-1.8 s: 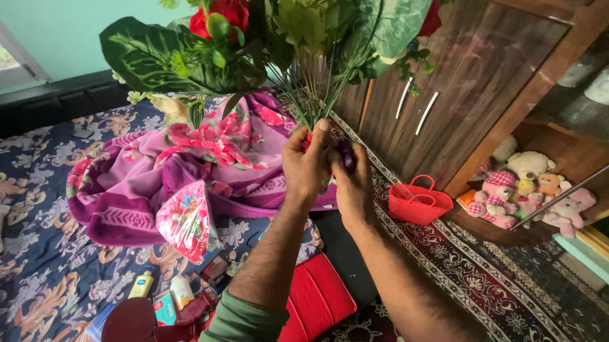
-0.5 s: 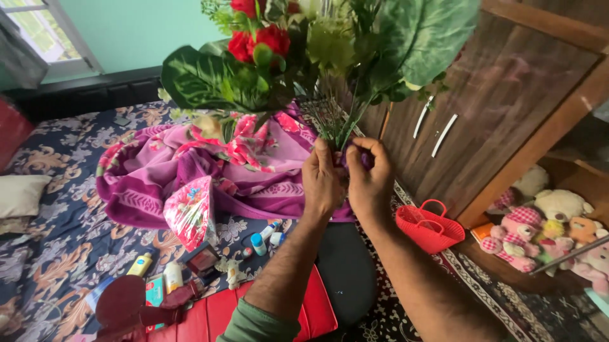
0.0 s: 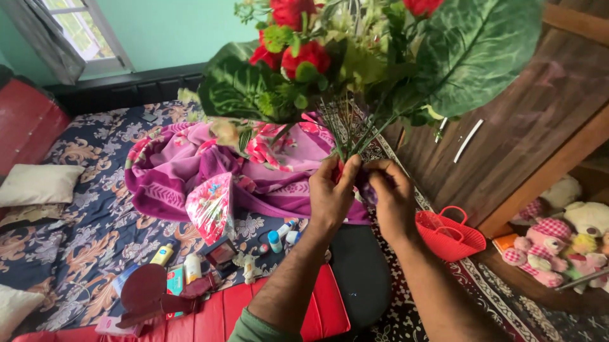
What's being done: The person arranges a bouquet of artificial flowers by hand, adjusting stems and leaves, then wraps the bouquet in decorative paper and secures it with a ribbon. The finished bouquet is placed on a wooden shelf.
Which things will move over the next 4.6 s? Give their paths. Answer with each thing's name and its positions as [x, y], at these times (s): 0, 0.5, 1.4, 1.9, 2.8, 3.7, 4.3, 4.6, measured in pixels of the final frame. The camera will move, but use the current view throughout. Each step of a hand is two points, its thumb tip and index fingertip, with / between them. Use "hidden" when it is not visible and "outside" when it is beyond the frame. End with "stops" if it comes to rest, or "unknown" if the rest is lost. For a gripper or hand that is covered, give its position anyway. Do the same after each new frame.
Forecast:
artificial flower bouquet in a small vase: [347, 74] [332, 67] [336, 70] [334, 78] [332, 77] [322, 78] [312, 77] [304, 77]
purple cloth: [369, 193] [371, 157] [365, 165] [356, 178] [371, 158] [379, 220] [371, 189] [368, 179]
left hand: [355, 158]/[351, 171] [352, 149]/[350, 153] [351, 148]/[343, 162] [342, 161]/[336, 165] [343, 156]/[336, 173] [341, 158]/[335, 163] [333, 159]/[330, 158] [333, 159]/[327, 165]
right hand: [373, 173]/[365, 168] [369, 119]/[364, 113] [353, 127]/[356, 121] [346, 144]/[348, 139] [386, 111]/[384, 109] [376, 193]/[377, 174] [376, 157]/[374, 148] [371, 153]/[369, 144]

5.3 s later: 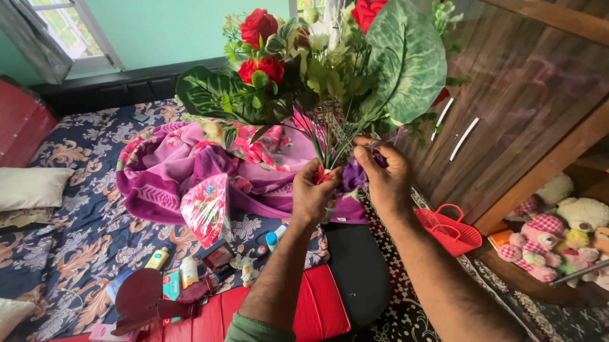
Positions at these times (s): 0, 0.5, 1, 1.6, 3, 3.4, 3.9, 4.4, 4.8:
artificial flower bouquet in a small vase: [324, 85] [308, 87] [317, 79] [319, 82] [295, 65] [302, 53] [293, 41] [275, 41] [293, 48]
purple cloth: [357, 173] [346, 180] [353, 176] [351, 172] [352, 171] hidden hidden hidden hidden
left hand: [339, 174]/[336, 174] [329, 171]/[330, 169] [341, 165]/[332, 163] [342, 165]/[327, 175] [322, 144]/[326, 146] [328, 136]/[331, 135] [317, 109]/[325, 121] [323, 97]/[324, 98] [338, 111]/[335, 108]
right hand: [359, 150]/[358, 141] [339, 159]/[339, 155] [358, 153]/[357, 149] [343, 153]/[344, 154] [370, 148]/[363, 149] [341, 158]/[333, 143] [324, 161]/[316, 156] [329, 134]/[318, 130] [325, 148]/[337, 115]

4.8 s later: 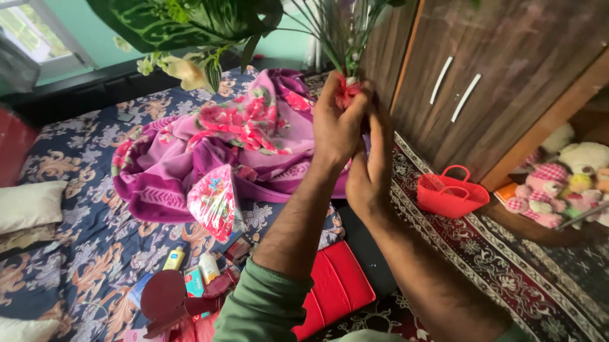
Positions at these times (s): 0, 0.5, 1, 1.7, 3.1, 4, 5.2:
artificial flower bouquet in a small vase: [309, 24] [371, 44] outside outside outside outside outside
purple cloth: hidden [449, 137] [574, 263] outside hidden hidden hidden
left hand: [363, 92]/[360, 88] [437, 119]/[440, 115] outside outside outside outside outside
right hand: [358, 137]/[370, 98] [446, 148]/[449, 122] outside/[597, 243] outside outside outside outside

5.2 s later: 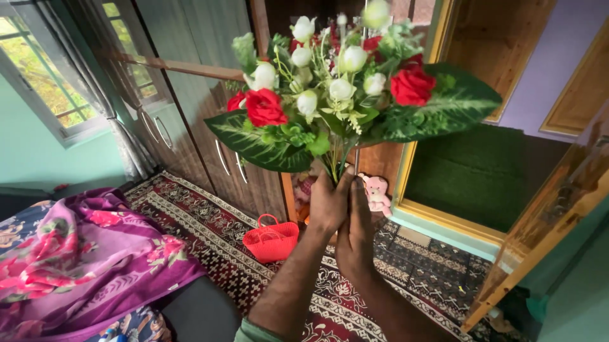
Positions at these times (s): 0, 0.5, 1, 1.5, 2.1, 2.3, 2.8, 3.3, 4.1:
artificial flower bouquet in a small vase: [338, 105] [336, 107] [320, 115] [316, 115] [314, 114] [307, 114] [309, 121] [305, 123] [311, 121]
purple cloth: hidden [348, 197] [349, 216] [349, 233] [348, 170] [346, 169] [344, 179] [348, 173] [353, 171]
left hand: [350, 171]/[346, 172] [346, 168]/[344, 173] [337, 174]/[339, 187] [334, 176]/[335, 187] [320, 171]/[333, 192] [313, 171]/[329, 192] [312, 171]/[325, 189] [313, 172]/[325, 189] [321, 173]/[328, 188]
right hand: [345, 211]/[356, 182] [348, 211]/[355, 184] [336, 230]/[333, 205] [346, 231]/[341, 226] [336, 156]/[338, 152] [339, 154]/[341, 153] [348, 166]/[345, 159] [342, 159]/[337, 155] [349, 150]/[343, 152]

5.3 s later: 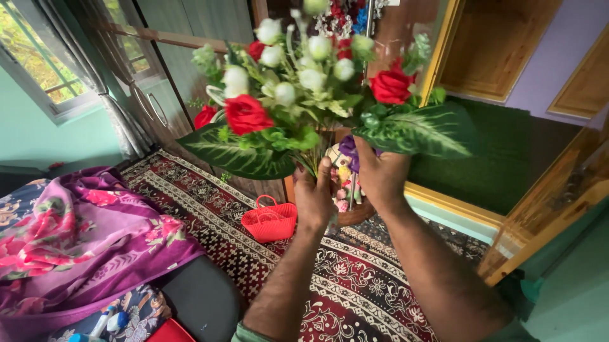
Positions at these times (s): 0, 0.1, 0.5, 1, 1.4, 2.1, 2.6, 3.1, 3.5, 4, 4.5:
artificial flower bouquet in a small vase: [314, 105] [318, 106] [322, 107] [319, 99] [295, 108] [266, 112] [266, 102] [274, 78] [276, 82] [276, 71] [280, 76]
purple cloth: [353, 151] [352, 150] [351, 150] [348, 186] hidden hidden hidden [297, 213] [297, 214] hidden hidden
left hand: [325, 159]/[329, 169] [332, 159]/[336, 173] [333, 163]/[337, 182] [338, 161]/[337, 172] [330, 165]/[328, 161] [303, 164]/[307, 169] [289, 167]/[285, 159] [285, 182]/[289, 180] [261, 161]/[291, 170] [276, 168]/[292, 182] [282, 172]/[297, 181]
right hand: [357, 136]/[360, 132] [359, 138]/[361, 135] [352, 131]/[352, 130] [350, 192]/[347, 177] [341, 196]/[332, 202] [319, 194]/[307, 194] [303, 202]/[296, 191] [267, 221]/[278, 192] [267, 222]/[274, 201] [269, 220]/[276, 200] [279, 222]/[275, 211]

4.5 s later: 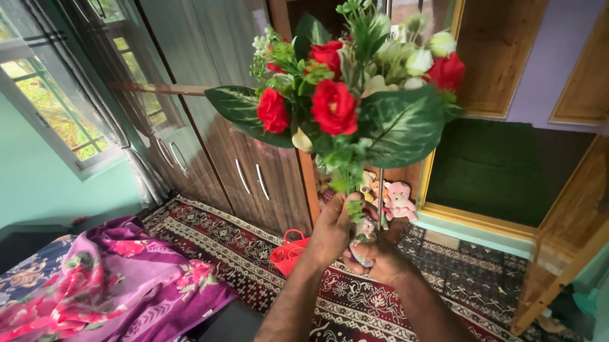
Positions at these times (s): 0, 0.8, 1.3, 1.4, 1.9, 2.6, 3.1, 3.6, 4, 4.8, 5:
artificial flower bouquet in a small vase: [343, 109] [325, 115] [320, 119] [320, 121] [330, 122] [329, 133] [318, 133] [324, 137] [330, 139] [309, 148] [311, 148]
purple cloth: hidden [365, 261] [351, 241] [352, 242] [359, 235] [369, 226] [352, 221] [356, 207] [351, 211] [342, 218] [345, 219]
left hand: [355, 197]/[367, 205] [347, 201]/[355, 198] [340, 194]/[346, 195] [343, 196]/[348, 199] [348, 200]/[352, 199] [346, 202]/[344, 201] [340, 203]/[339, 200] [344, 204]/[342, 205] [348, 211]/[348, 209] [332, 214]/[335, 210] [334, 213]/[334, 210]
right hand: [358, 247]/[346, 238] [359, 238]/[347, 233] [335, 246]/[346, 217] [332, 244]/[339, 222] [339, 247]/[336, 241] [368, 228]/[366, 212] [355, 238]/[354, 211] [357, 214]/[352, 199] [358, 207]/[349, 200] [343, 231]/[338, 209] [344, 214]/[340, 200]

